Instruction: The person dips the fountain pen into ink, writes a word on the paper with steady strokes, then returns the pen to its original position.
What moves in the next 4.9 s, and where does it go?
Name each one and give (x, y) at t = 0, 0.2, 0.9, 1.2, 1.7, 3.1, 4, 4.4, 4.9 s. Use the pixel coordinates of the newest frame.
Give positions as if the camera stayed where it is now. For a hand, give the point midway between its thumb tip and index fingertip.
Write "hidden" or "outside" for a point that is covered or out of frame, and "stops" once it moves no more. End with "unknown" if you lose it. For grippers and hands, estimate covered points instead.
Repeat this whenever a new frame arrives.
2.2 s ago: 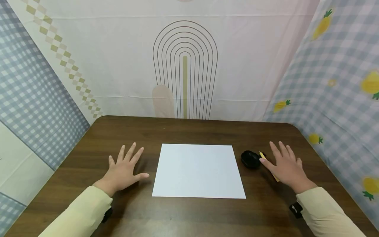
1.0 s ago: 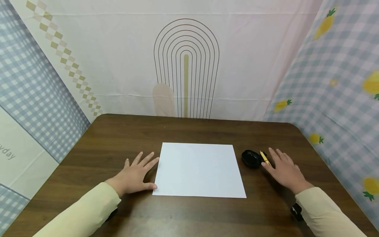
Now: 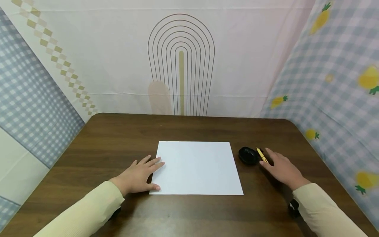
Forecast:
right hand: (263, 156) (264, 156) (265, 160) (266, 162) (267, 163) stops

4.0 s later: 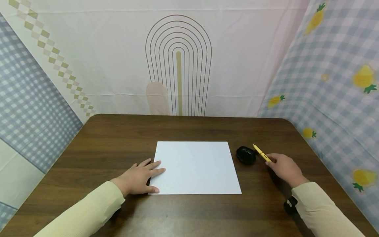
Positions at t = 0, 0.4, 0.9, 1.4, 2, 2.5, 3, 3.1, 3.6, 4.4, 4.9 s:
yellow fountain pen: (265, 156) (264, 155) (262, 156) (262, 156) (261, 157) stops

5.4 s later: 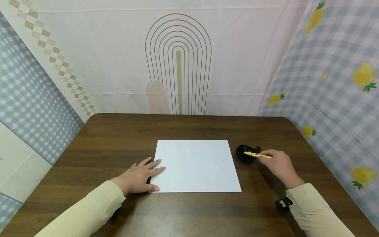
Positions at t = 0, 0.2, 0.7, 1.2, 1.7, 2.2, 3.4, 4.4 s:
yellow fountain pen: (258, 155) (258, 155) (256, 153) (256, 153) (255, 152) (254, 151) (251, 147) (251, 147)
right hand: (259, 157) (259, 156) (257, 154) (257, 154) (256, 152) (255, 150) (252, 147) (250, 146)

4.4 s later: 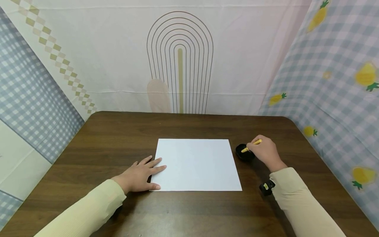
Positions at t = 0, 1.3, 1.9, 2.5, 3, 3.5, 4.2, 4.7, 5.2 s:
yellow fountain pen: (252, 146) (253, 146) (258, 142) (256, 138) (249, 136) (237, 136) (228, 138) (224, 138) (220, 139)
right hand: (251, 145) (251, 146) (257, 141) (255, 136) (247, 134) (236, 134) (226, 137) (222, 137) (219, 137)

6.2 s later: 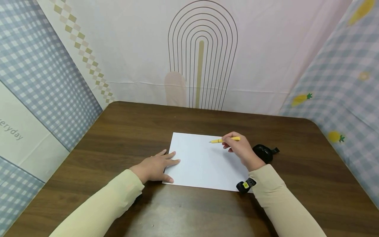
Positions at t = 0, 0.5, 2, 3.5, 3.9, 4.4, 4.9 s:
yellow fountain pen: (225, 140) (221, 141) (213, 142) (211, 143) (212, 143) (215, 143) (218, 143)
right hand: (224, 139) (220, 140) (211, 142) (210, 143) (211, 143) (213, 143) (216, 143)

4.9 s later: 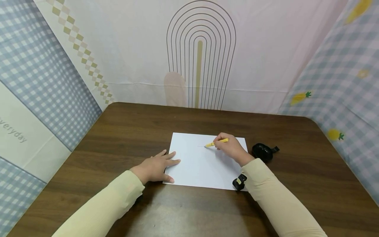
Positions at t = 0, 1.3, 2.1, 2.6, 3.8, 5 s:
yellow fountain pen: (217, 143) (224, 143) (228, 143) (232, 143) (238, 144) (229, 139)
right hand: (215, 143) (222, 143) (227, 143) (231, 143) (236, 144) (227, 138)

